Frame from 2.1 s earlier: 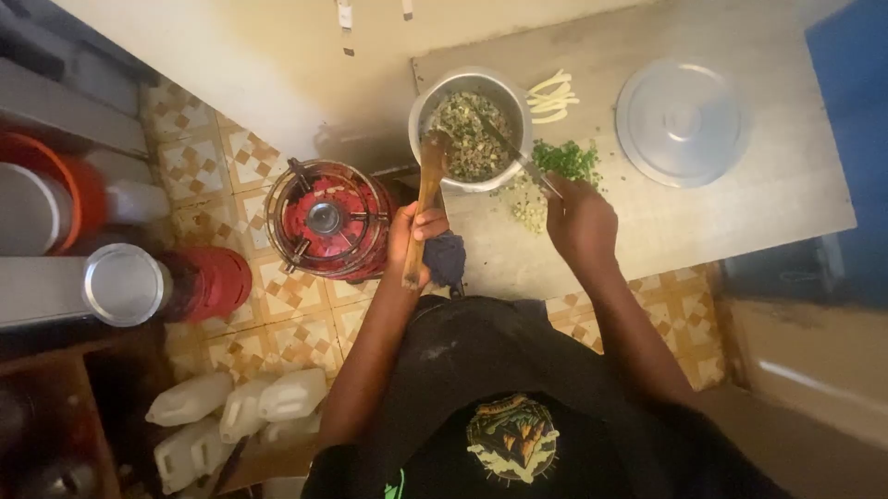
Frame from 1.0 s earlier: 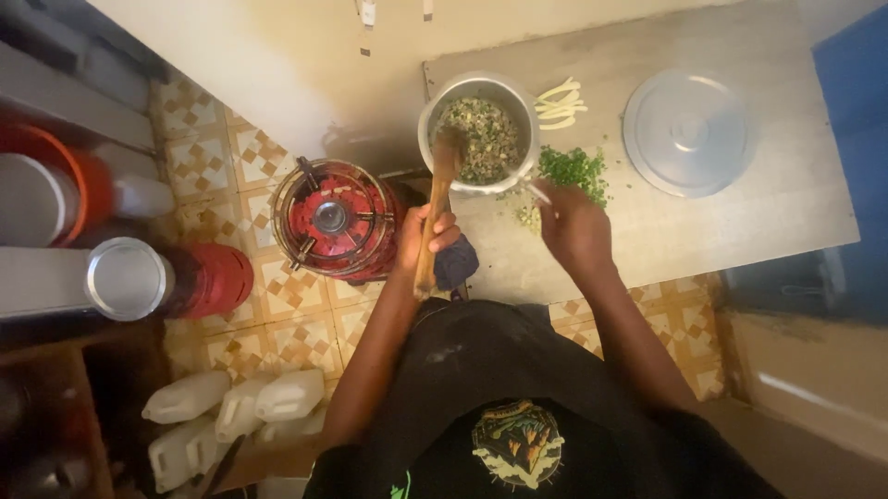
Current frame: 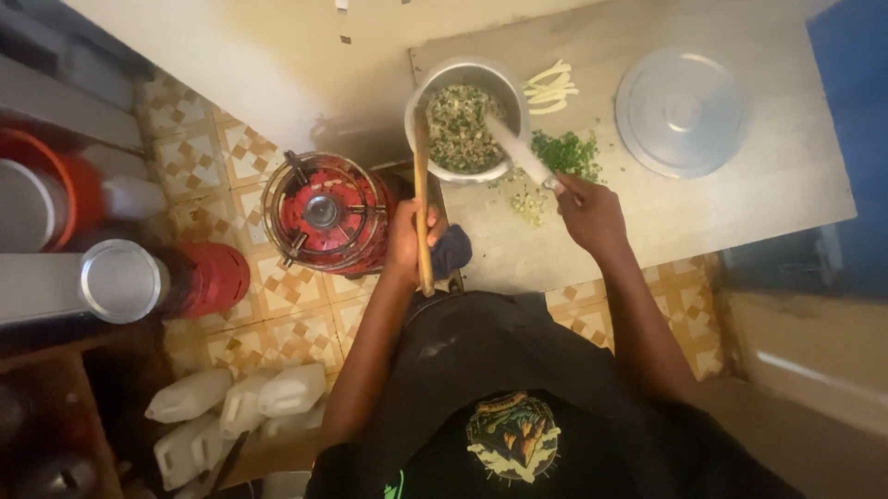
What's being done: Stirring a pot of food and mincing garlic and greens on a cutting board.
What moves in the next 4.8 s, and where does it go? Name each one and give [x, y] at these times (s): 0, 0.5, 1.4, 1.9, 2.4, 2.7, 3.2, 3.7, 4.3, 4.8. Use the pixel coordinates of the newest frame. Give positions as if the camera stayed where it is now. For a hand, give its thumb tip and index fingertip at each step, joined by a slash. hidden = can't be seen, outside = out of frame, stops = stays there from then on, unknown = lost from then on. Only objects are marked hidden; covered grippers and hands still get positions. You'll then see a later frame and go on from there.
wooden spoon: [422, 198] [420, 197] [445, 203] [459, 204] [459, 178] [497, 167] [489, 175] [558, 140] [594, 190] [581, 193]
kitchen knife: [533, 165] [597, 192] [688, 170] [673, 174] stops
dark blue cloth: [451, 251] [451, 251] [451, 251] [451, 251] [451, 251] [428, 282] [430, 195] [444, 170] [450, 176] [453, 174]
left hand: [418, 200]/[428, 219] [414, 198]/[427, 217] [445, 204]/[460, 227] [464, 214]/[472, 233] [459, 208]/[427, 190] [439, 266]/[427, 270] [432, 181]/[425, 175] [417, 151]/[430, 158] [430, 158]/[433, 175] [439, 158]/[438, 173]
right hand: [557, 189]/[555, 175] [635, 212]/[628, 197] [697, 223]/[705, 193] [632, 201]/[666, 192] [501, 217]/[489, 218] [521, 202]/[509, 204] [513, 201]/[503, 207] [565, 195]/[561, 199] [588, 238]/[589, 247] [592, 228]/[600, 230]

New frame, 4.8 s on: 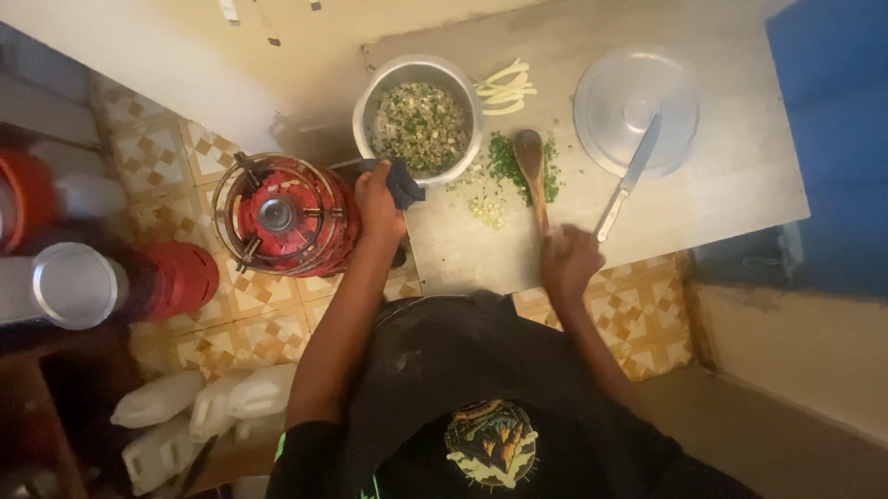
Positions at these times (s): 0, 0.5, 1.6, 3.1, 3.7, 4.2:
kitchen knife: [629, 179] [627, 175] [566, 189] hidden hidden hidden
metal pot of food: [418, 121] [416, 124] [389, 167] outside outside hidden
large round metal lid: [637, 112] [637, 112] [628, 108] hidden outside outside
dark blue cloth: [398, 180] [402, 188] [384, 239] [312, 480] outside hidden
left hand: [389, 161]/[388, 177] [390, 171]/[388, 180] [370, 218]/[362, 227] [284, 491]/[286, 498] outside outside
right hand: [547, 233]/[556, 234] [604, 221]/[616, 211] [657, 160]/[676, 175] unknown

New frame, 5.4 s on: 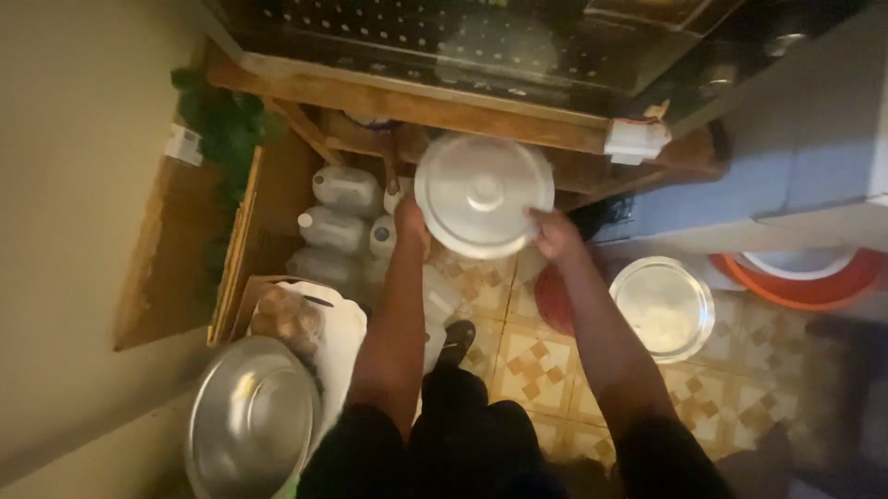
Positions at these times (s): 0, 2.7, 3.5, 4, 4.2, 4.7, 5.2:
metal pot of food: [483, 208] [491, 161] stops
large round metal lid: [484, 193] [489, 146] stops
dark blue cloth: hidden [438, 327] [600, 493] [518, 464] outside outside outside
left hand: [415, 189]/[433, 195] [437, 346]/[436, 344] outside outside outside outside outside
right hand: [527, 219]/[524, 204] [552, 426]/[552, 436] outside outside outside outside outside

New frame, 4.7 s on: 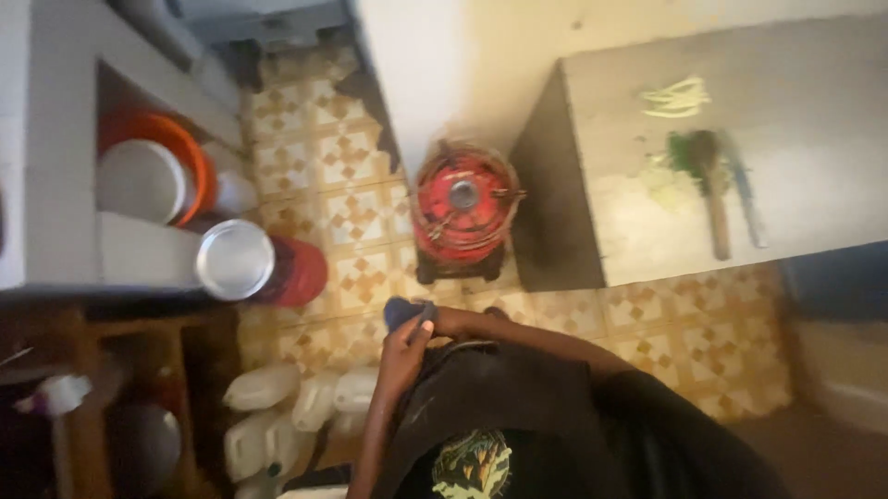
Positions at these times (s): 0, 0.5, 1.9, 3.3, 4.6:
wooden spoon: [713, 191] [713, 191] [713, 191] [728, 184] [805, 114]
dark blue cloth: [407, 315] [516, 291] [496, 308] [596, 73] [596, 73]
left hand: [427, 322]/[431, 312] [560, 310]/[554, 309] [515, 317]/[513, 312] [516, 296]/[510, 292] [661, 273]/[648, 263]
right hand: [413, 329]/[410, 331] [529, 337]/[526, 321] [566, 228]/[558, 223] [716, 213]/[739, 198] [810, 146]/[807, 132]

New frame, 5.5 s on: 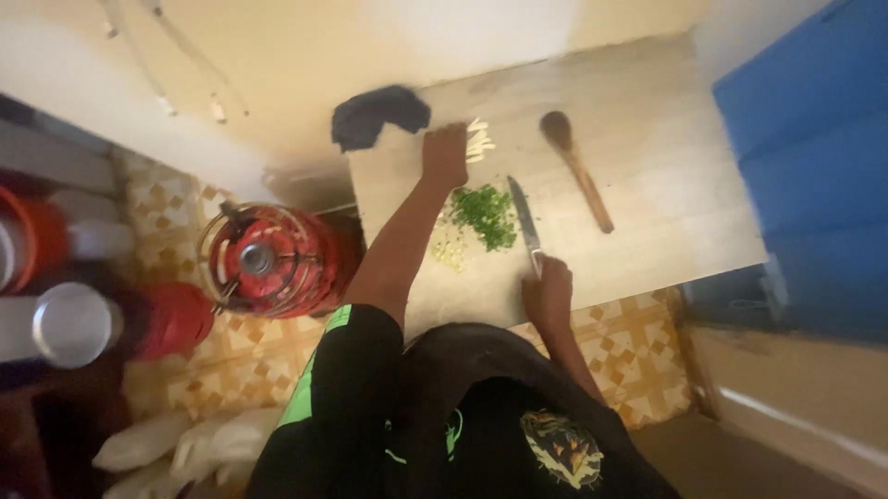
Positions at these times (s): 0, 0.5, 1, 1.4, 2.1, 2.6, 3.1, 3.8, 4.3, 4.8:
bunch of pale garlic strips: [475, 140] [468, 140] [455, 267] [445, 295] [437, 256] stops
left hand: [458, 173]/[462, 123] [464, 162]/[451, 134] [476, 291]/[465, 273] [458, 315]/[447, 296] [428, 280]/[427, 262] [441, 282]/[422, 257] [423, 281]/[419, 255] [431, 285]/[424, 260] [431, 283]/[426, 261] [431, 279]/[425, 276]
right hand: [529, 276]/[539, 254] [531, 255]/[544, 238] [449, 243]/[444, 251] [444, 289]/[449, 303] [445, 250]/[445, 246] [451, 264]/[446, 251] [445, 264]/[441, 253] [439, 275]/[431, 255] [438, 265]/[434, 260] [433, 275]/[427, 257]

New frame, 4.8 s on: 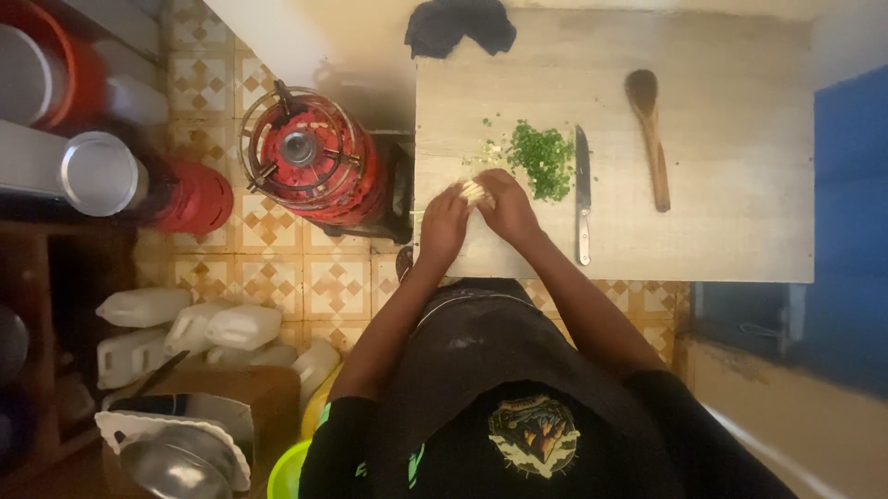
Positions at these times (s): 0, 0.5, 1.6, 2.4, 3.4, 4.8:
kitchen knife: [584, 194] [584, 194] [491, 204] [481, 197] [482, 195] [482, 208]
right hand: [475, 203]/[474, 183] [477, 208]/[473, 190] [503, 250]/[506, 230] [477, 217]/[482, 221] [486, 238]/[491, 245] [495, 240]/[494, 249]

